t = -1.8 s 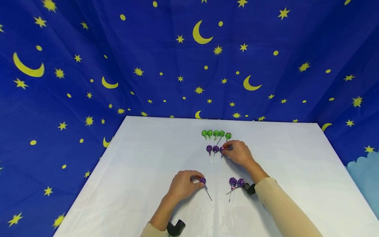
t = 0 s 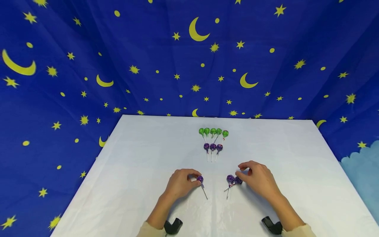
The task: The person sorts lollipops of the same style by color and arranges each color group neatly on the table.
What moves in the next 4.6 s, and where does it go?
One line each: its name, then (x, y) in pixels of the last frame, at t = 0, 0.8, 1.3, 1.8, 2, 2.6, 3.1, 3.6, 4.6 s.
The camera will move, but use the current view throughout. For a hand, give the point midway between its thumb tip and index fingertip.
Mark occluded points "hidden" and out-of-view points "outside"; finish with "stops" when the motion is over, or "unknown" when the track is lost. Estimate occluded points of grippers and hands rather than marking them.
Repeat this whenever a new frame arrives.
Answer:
purple lollipop: (200, 179) (200, 179) (199, 177) (194, 165) (194, 159) (198, 148) (200, 145) stops
left hand: (200, 179) (199, 180) (198, 177) (194, 166) (194, 159) (198, 148) (200, 145) (200, 145) (202, 150)
right hand: (236, 171) (236, 179) stops

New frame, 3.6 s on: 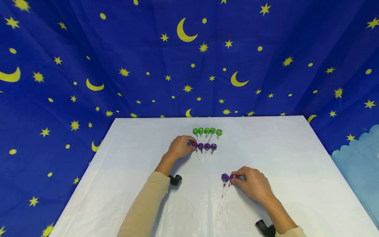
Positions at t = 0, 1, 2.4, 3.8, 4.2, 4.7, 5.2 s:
purple lollipop: (233, 178) (232, 178) (232, 177) (226, 150) (222, 147) (219, 147) (219, 146)
left hand: (194, 145) (195, 150) (225, 176) stops
right hand: (231, 177) (231, 178) (231, 178) (225, 150) (221, 147) (219, 146) (219, 143)

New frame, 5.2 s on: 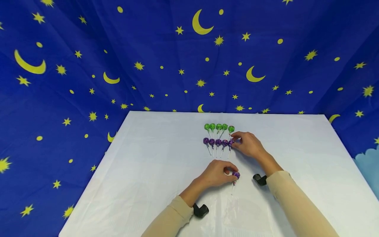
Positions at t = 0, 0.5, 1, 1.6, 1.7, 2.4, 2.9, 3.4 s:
purple lollipop: (236, 175) (235, 174) (229, 172) (224, 169) (223, 169) (209, 157) (197, 147) (199, 141)
left hand: (236, 176) (235, 175) (229, 172) (224, 169) (223, 169) (209, 157) (197, 147) (199, 141)

